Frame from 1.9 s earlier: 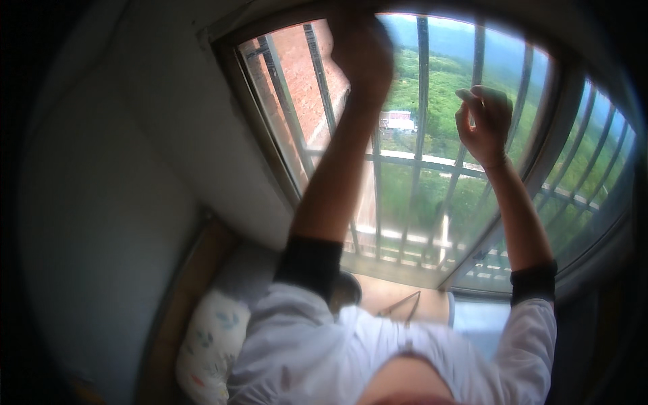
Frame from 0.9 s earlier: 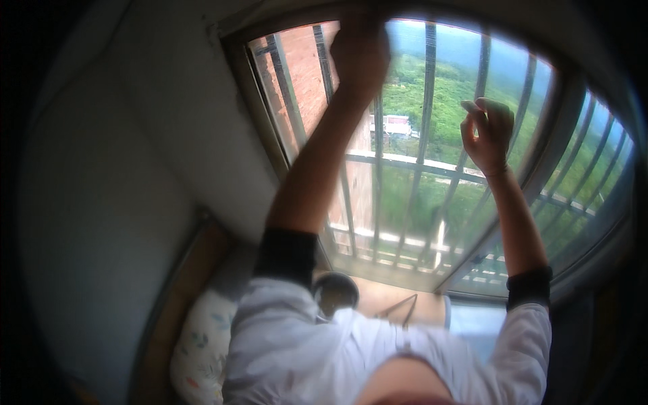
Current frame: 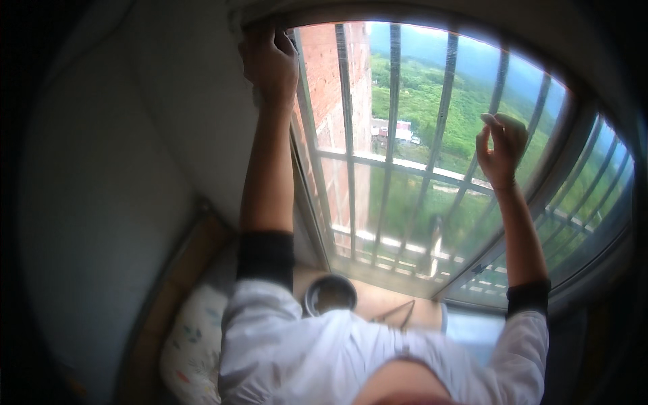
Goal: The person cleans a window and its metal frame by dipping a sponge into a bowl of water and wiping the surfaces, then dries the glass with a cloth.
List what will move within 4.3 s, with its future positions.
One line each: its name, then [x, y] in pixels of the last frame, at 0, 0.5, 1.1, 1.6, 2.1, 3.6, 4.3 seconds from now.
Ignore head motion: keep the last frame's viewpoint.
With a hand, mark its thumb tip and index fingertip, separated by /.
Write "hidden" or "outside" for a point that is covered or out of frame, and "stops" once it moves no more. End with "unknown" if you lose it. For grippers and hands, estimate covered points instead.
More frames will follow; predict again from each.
dark shaggy cleaning sponge: [281, 43] [505, 75] [488, 61] [519, 76] [383, 95] [595, 126] [591, 131]
left hand: [290, 30]/[286, 21] [523, 70]/[528, 59] [506, 58]/[514, 44] [544, 79]/[552, 74] [369, 66]/[367, 56] [367, 100]/[356, 65] unknown
right hand: [486, 129]/[483, 116] [466, 133]/[472, 120] [461, 136]/[464, 124] [461, 135]/[460, 122] [466, 139]/[465, 129] [580, 98]/[592, 90] [576, 98]/[578, 85]

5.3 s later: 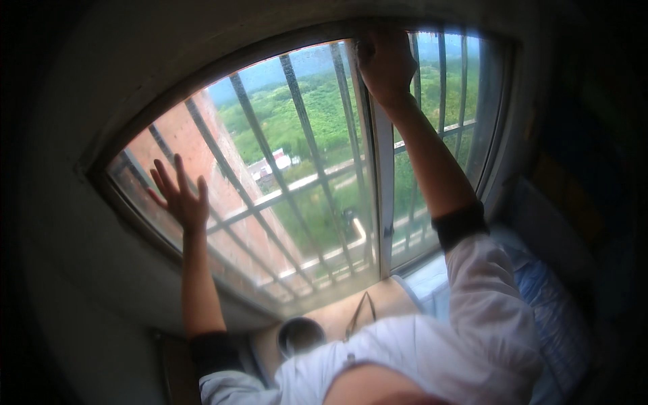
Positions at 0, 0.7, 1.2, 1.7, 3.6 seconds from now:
dark shaggy cleaning sponge: [377, 51] [345, 52] [314, 59] [335, 55] [195, 109]
right hand: [363, 45]/[370, 30] [328, 34]/[330, 29] [315, 34]/[316, 26] [304, 38]/[305, 36] [171, 100]/[176, 94]

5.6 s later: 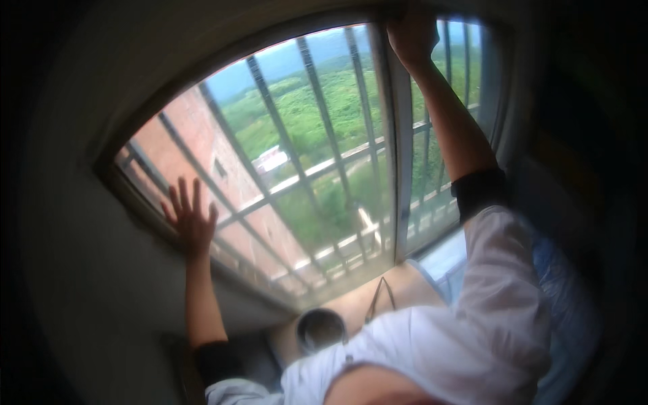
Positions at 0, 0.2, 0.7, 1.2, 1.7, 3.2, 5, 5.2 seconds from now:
dark shaggy cleaning sponge: [411, 28] [330, 44] [278, 65] [191, 109] [163, 127] [132, 151] [409, 77] [410, 78]
left hand: [209, 205]/[193, 182] [212, 200]/[197, 177] [214, 198]/[200, 176] [214, 197]/[203, 175] [216, 197]/[205, 175] [224, 197]/[208, 177] [222, 201]/[205, 181] [221, 205]/[205, 185]
right hand: [369, 11]/outside [317, 19]/[328, 3] [248, 51]/[248, 44] [171, 82]/[173, 76] [129, 123]/[134, 119] [108, 177]/[102, 175] [401, 84]/[393, 71] [398, 81]/[394, 70]

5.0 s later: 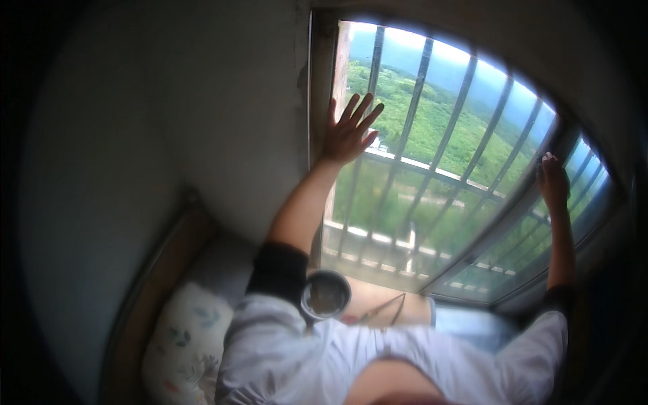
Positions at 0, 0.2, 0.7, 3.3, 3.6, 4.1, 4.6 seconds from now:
dark shaggy cleaning sponge: [550, 170] [550, 171] [548, 174] [550, 202] [573, 174] [537, 103] [439, 50]
metal-framed sliding window pane: [423, 167] [423, 167] [423, 167] [412, 185] [424, 167] stops
left hand: [375, 132]/[382, 107] [372, 134]/[380, 110] [348, 123]/[351, 99] [438, 296]/[441, 287] [421, 264]/[427, 254] [341, 144]/[324, 122] [343, 134]/[321, 122]
right hand: [541, 170]/[544, 158] [542, 166]/[545, 157] [538, 169]/[543, 154] [557, 194]/[565, 183] [557, 163]/[570, 154] [529, 107]/[535, 88] [417, 42]/[411, 30]

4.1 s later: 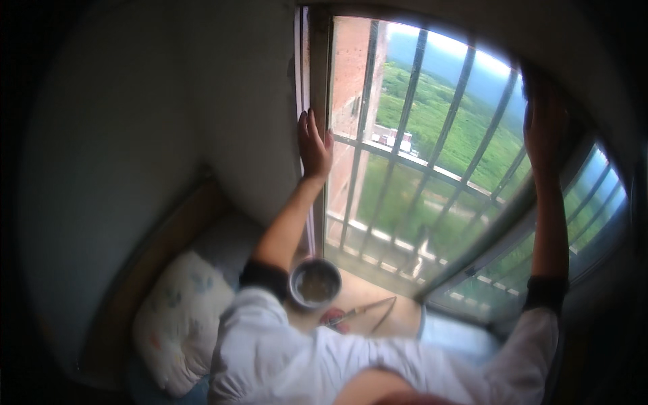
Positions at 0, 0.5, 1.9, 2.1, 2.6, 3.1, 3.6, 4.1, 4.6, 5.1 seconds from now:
dark shaggy cleaning sponge: [537, 96] [424, 39] [354, 16] [362, 28] [364, 14] [364, 19] [519, 78] [499, 75] [575, 141] [587, 150]
left hand: [332, 132]/[313, 110] [335, 123]/[314, 110] [340, 125]/[317, 109] [341, 126]/[319, 110] [338, 125]/[318, 110] [337, 127]/[316, 112] [329, 126]/[311, 113] [321, 125]/[305, 112] stops
right hand: [529, 101]/[533, 77] [403, 33]/[395, 20] [326, 22]/[324, 13] [327, 33]/[325, 23] [332, 16]/[333, 7] [323, 22]/[324, 15] [492, 60]/[492, 50] [472, 51]/[473, 44] [566, 116]/[568, 104] [586, 116]/[592, 117]

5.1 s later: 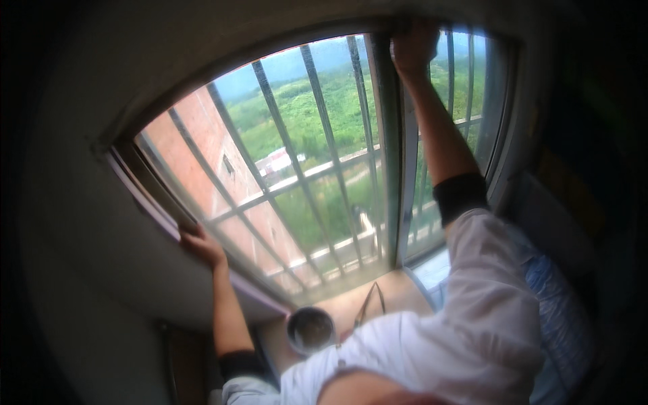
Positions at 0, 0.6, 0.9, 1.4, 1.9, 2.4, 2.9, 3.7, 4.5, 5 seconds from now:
dark shaggy cleaning sponge: [413, 43] [265, 77] [153, 114] [164, 127] [197, 178] [226, 224] [240, 233] [205, 171] [262, 230] [222, 111]
left hand: [196, 224]/[178, 225] [205, 219]/[184, 221] [209, 217]/[183, 220] [212, 215]/[189, 218] [227, 233]/[206, 235] [237, 236]/[218, 236] [243, 243]/[227, 245] [249, 252]/[230, 253] [247, 254]/[229, 254] [246, 258]/[230, 258]
right hand: [390, 17]/[398, 11] [233, 73]/[234, 60] [131, 138]/[126, 132] [147, 157]/[143, 150] [187, 198]/[180, 199] [209, 241]/[207, 239] [231, 255]/[225, 255] [182, 187]/[184, 178] [247, 247]/[245, 246] [204, 121]/[208, 120]

